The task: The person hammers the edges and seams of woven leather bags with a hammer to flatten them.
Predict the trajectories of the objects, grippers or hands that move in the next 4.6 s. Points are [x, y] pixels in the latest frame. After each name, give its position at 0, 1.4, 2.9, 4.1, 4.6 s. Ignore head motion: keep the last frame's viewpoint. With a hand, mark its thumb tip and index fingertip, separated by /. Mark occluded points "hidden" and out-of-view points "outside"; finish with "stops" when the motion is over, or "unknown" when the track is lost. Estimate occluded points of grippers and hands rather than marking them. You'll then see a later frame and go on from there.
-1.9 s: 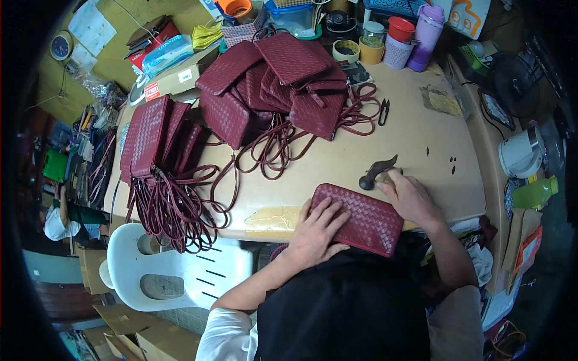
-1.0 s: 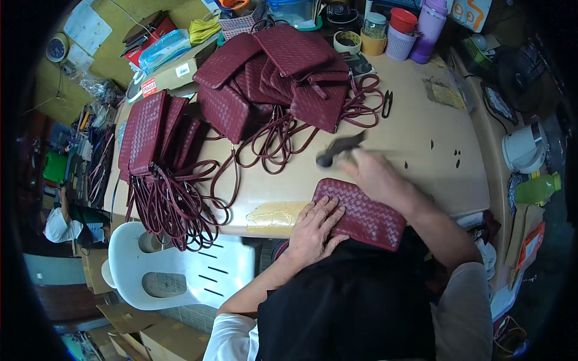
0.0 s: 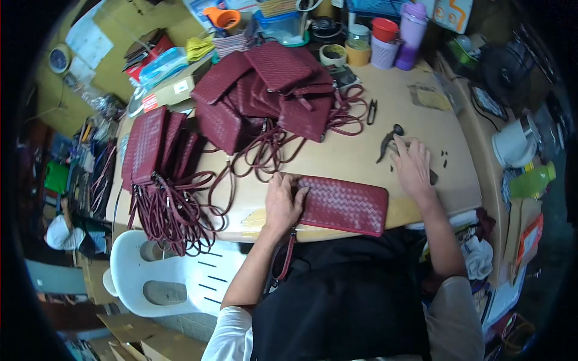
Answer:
claw hammer with wooden handle: [402, 152] [395, 149] [403, 150] [330, 174] [311, 177]
burgundy woven leather bag: [340, 205] [135, 145] [140, 143] stops
burgundy woven leather bag: [221, 77] [221, 77] [331, 206] [336, 205] [338, 208]
left hand: [305, 190]/[297, 179] [144, 157]/[124, 152] [291, 190]/[287, 180] [325, 230]/[323, 213] [324, 230]/[321, 213]
right hand: [393, 159]/[396, 141] [396, 163]/[400, 154] [366, 186]/[367, 181] [333, 182]/[330, 188] [315, 186]/[323, 178]

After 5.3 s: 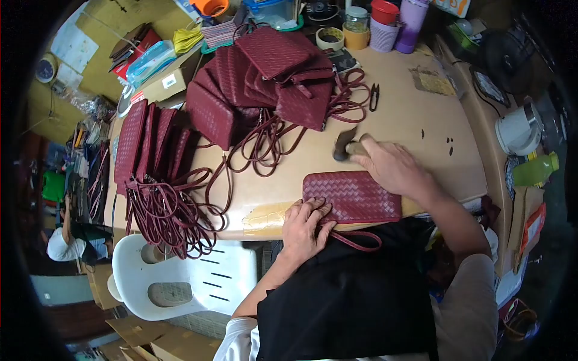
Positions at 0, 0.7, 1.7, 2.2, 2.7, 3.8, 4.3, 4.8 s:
claw hammer with wooden handle: [352, 147] [414, 170] [353, 157] [332, 145] stops
burgundy woven leather bag: [352, 197] [356, 196] [354, 198] [352, 198] [357, 214] [323, 206] [96, 136] [123, 148]
left hand: [331, 223]/[328, 206] [330, 222]/[330, 207] [331, 222]/[328, 207] [321, 192]/[307, 172] [308, 192]/[300, 182] [304, 235]/[301, 213] [95, 174]/[111, 171] [207, 141]/[179, 122]
right hand: [355, 163]/[367, 155] [415, 177]/[425, 176] [355, 163]/[364, 159] [334, 152]/[324, 135] [318, 189]/[318, 176] [348, 171]/[358, 182] [373, 134]/[373, 139] [360, 156]/[361, 139]

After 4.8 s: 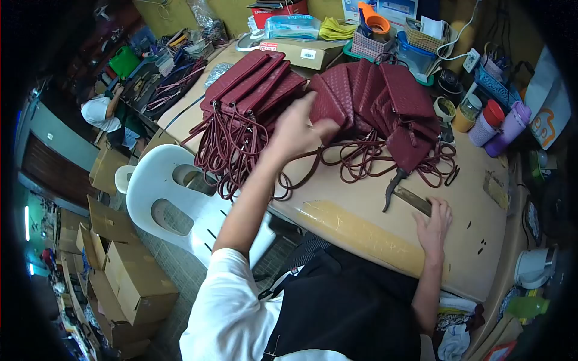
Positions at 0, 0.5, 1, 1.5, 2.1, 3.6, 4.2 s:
claw hammer with wooden handle: [405, 194] [419, 199] [418, 199] [416, 203] [456, 214] [462, 219] [456, 216]
burgundy woven leather bag: [323, 106] [308, 101] [319, 89] [379, 46] [430, 127] [380, 246] [372, 235]
burgundy woven leather bag: [340, 91] [340, 91] [329, 89] [400, 53] [417, 99] [417, 111] [417, 111]
left hand: [330, 124]/[314, 93] [305, 117]/[303, 101] [322, 121]/[319, 105] [381, 95]/[387, 68] [407, 145]/[423, 139] [360, 204]/[361, 205] [394, 273]/[411, 244]
right hand: [421, 213]/[429, 200] [437, 215]/[446, 204] [435, 216]/[446, 204] [429, 220]/[440, 211] [459, 235]/[465, 229] [421, 243]/[422, 244] [452, 217]/[455, 216]

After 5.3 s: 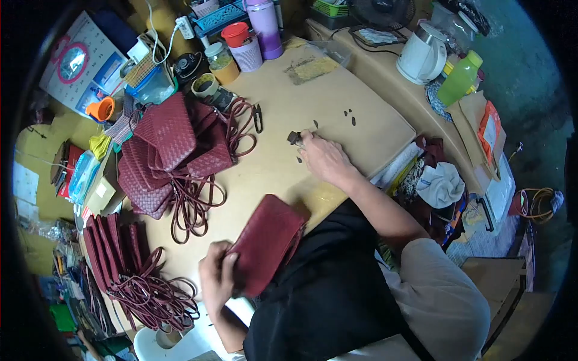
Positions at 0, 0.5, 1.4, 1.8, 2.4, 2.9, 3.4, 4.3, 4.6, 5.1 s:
claw hammer with wooden handle: [300, 141] [303, 159] [265, 155] [258, 172] [244, 174] [200, 205] [215, 214] [273, 143] [296, 155] [310, 155]
burgundy woven leather bag: [266, 244] [265, 220] [255, 217] [254, 219] [269, 213] [268, 216] [270, 218] [274, 210] stops
left hand: [235, 254]/[229, 250] [294, 241]/[271, 200] [285, 255]/[275, 219] [286, 256]/[275, 224] [265, 255]/[249, 238] [265, 252]/[249, 237] stops
right hand: [303, 150]/[308, 139] [294, 166]/[296, 161] [269, 164]/[277, 151] [260, 173]/[269, 164] [247, 184]/[255, 174] [210, 207]/[208, 195] [227, 217]/[225, 206] [272, 163]/[282, 156] [294, 146]/[306, 146] [307, 148]/[313, 145]

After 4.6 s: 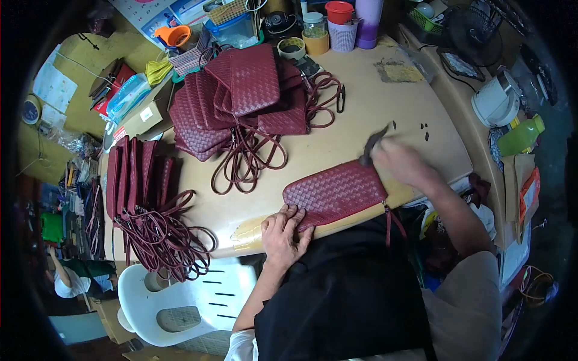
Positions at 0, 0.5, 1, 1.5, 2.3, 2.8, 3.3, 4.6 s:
claw hammer with wooden handle: [378, 147] [386, 152] [379, 149] [360, 153] [332, 153] [289, 167] [291, 179] [343, 165]
burgundy woven leather bag: [335, 193] [336, 194] [336, 194] [335, 195] [335, 196] [334, 200] [335, 204] [349, 209]
right hand: [379, 138]/[386, 143] [386, 145]/[389, 144] [382, 138]/[387, 142] [359, 161]/[367, 151] [330, 161]/[339, 151] [287, 175]/[297, 163] [290, 186]/[296, 173] [344, 163]/[349, 158]

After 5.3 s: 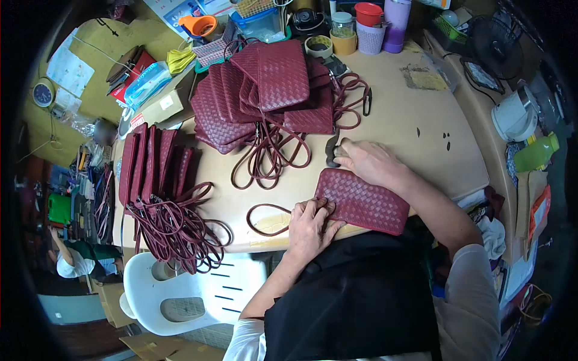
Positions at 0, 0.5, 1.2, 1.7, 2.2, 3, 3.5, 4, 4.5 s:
claw hammer with wooden handle: [340, 152] [350, 127] [346, 129] [363, 128] [422, 187] [410, 136] stops
burgundy woven leather bag: [362, 201] [356, 211] [354, 210] [351, 190] [350, 181] [341, 205] [348, 215] [310, 201] [70, 193]
left hand: [341, 226]/[331, 207] [319, 175]/[330, 163] [347, 217]/[342, 192] [336, 181]/[333, 163] [336, 174]/[331, 155] [271, 218]/[280, 197] [292, 197]/[295, 214] [346, 233]/[339, 211] [101, 220]/[81, 205]
right hand: [339, 158]/[344, 148] [342, 136]/[347, 125] [347, 139]/[356, 130] [360, 134]/[366, 133] [416, 196]/[422, 192] [394, 188]/[382, 161] [386, 178]/[386, 186] [371, 180]/[357, 179] [359, 192]/[357, 195]

